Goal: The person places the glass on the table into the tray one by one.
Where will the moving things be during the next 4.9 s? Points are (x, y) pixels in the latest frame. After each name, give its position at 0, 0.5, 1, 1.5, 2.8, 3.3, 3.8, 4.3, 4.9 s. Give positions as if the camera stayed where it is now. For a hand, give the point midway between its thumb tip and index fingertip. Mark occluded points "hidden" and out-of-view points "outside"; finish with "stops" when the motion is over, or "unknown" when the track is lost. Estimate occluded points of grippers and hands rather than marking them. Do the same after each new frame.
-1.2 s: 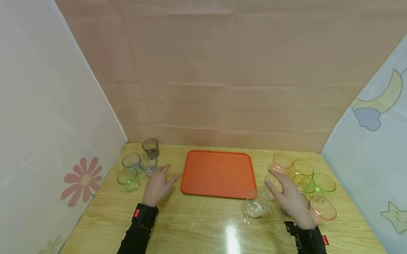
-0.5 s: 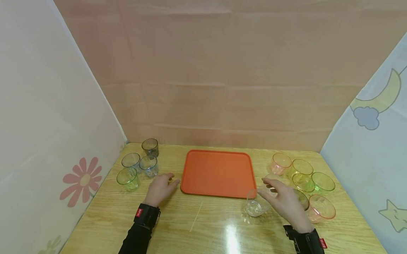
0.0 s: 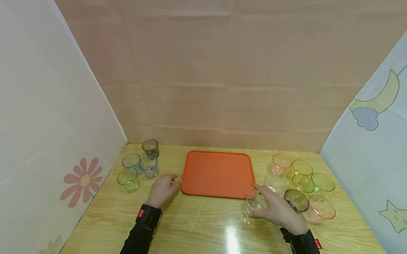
clear glass: (257, 204) (256, 202) (255, 191) (251, 185) (230, 179) (228, 179) (226, 181) (220, 176) (211, 169)
left hand: (182, 182) (188, 183) (194, 183) (200, 185) (232, 181) (231, 182) (230, 185) (224, 180) (215, 171)
right hand: (255, 201) (255, 200) (253, 190) (250, 184) (231, 178) (228, 179) (226, 182) (234, 179) (240, 186)

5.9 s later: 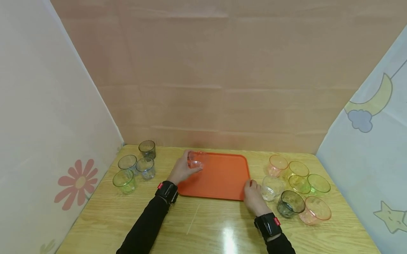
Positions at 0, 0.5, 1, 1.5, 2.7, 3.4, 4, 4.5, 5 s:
clear glass: (196, 161) (190, 153) stops
left hand: (200, 161) (193, 154) (192, 151) (191, 151) (192, 150) (185, 151) (183, 158) (171, 166) (153, 165)
right hand: (253, 191) (254, 190) (254, 191) (254, 189) (254, 189) (254, 189) (255, 186) (257, 191) (256, 199)

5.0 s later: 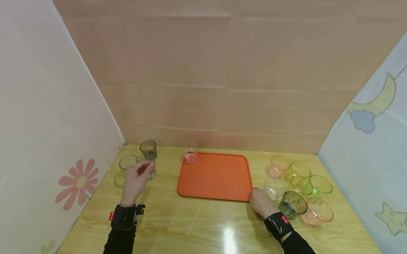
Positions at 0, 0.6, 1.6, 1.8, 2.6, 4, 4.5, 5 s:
green glass: (121, 181) (121, 181) (126, 181) (127, 182) (127, 183) (146, 174) (163, 171) (172, 165)
left hand: (155, 165) (120, 166) (125, 179) (125, 180) (127, 181) (147, 171) (165, 168) (175, 163)

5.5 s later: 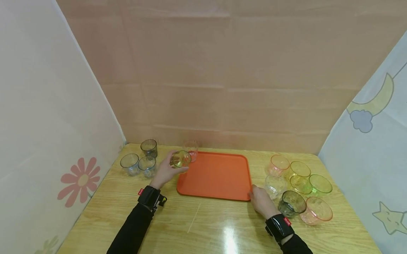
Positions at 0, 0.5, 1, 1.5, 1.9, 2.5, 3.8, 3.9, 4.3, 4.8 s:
left hand: (184, 160) (191, 162) (191, 163) (190, 162) (190, 162) (189, 162) (170, 162) (169, 162) (158, 159) (143, 159)

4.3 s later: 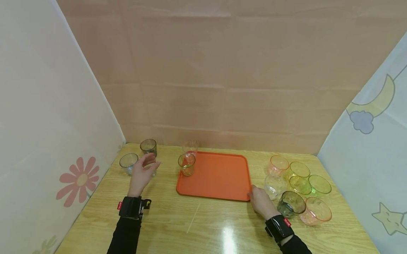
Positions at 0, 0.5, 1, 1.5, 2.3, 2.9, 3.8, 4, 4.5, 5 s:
blue glass: (147, 166) (147, 166) (149, 166) (151, 167) (152, 166) (154, 167) (160, 166) (162, 166) (168, 167) (177, 173)
left hand: (158, 159) (142, 159) (145, 164) (148, 164) (152, 164) (152, 164) (161, 164) (163, 164) (171, 166) (180, 173)

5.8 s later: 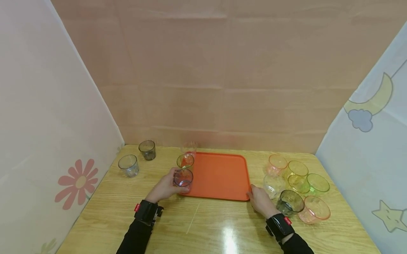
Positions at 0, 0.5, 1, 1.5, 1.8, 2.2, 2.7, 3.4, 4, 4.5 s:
left hand: (187, 181) (186, 181) (182, 179) (171, 170) (158, 165) (136, 162) (126, 161) (127, 163) (130, 161) (134, 159)

